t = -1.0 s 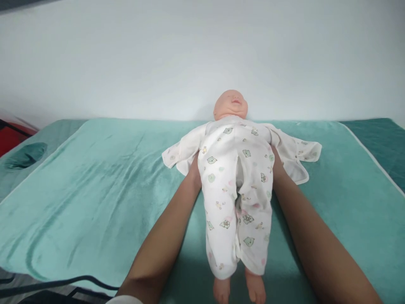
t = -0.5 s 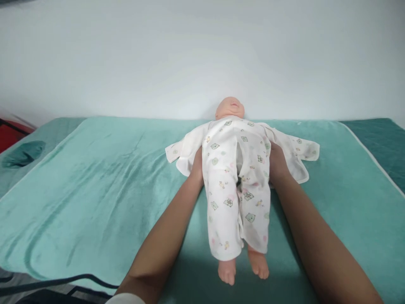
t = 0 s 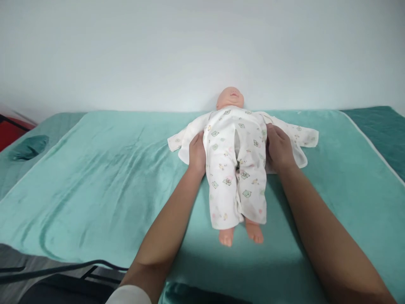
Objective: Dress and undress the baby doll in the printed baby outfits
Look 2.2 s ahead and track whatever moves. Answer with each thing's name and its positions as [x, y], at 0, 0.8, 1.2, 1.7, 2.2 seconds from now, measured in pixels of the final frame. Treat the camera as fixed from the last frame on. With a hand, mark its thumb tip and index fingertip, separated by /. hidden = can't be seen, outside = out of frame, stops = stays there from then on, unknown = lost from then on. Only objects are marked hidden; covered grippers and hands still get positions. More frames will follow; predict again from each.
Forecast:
baby doll in white printed shirt: [232, 117] [232, 125] stops
white printed baby pants: [235, 162] [235, 173] [234, 184] [233, 175] [234, 182]
left hand: [205, 134]/[211, 134] [208, 183]/[214, 176] [201, 177]/[207, 167] [205, 172]/[209, 164] [205, 171]/[209, 165]
right hand: [266, 127]/[258, 133] [235, 224]/[232, 216] [223, 272]/[221, 271] [260, 225]/[255, 217] [257, 268]/[266, 267]

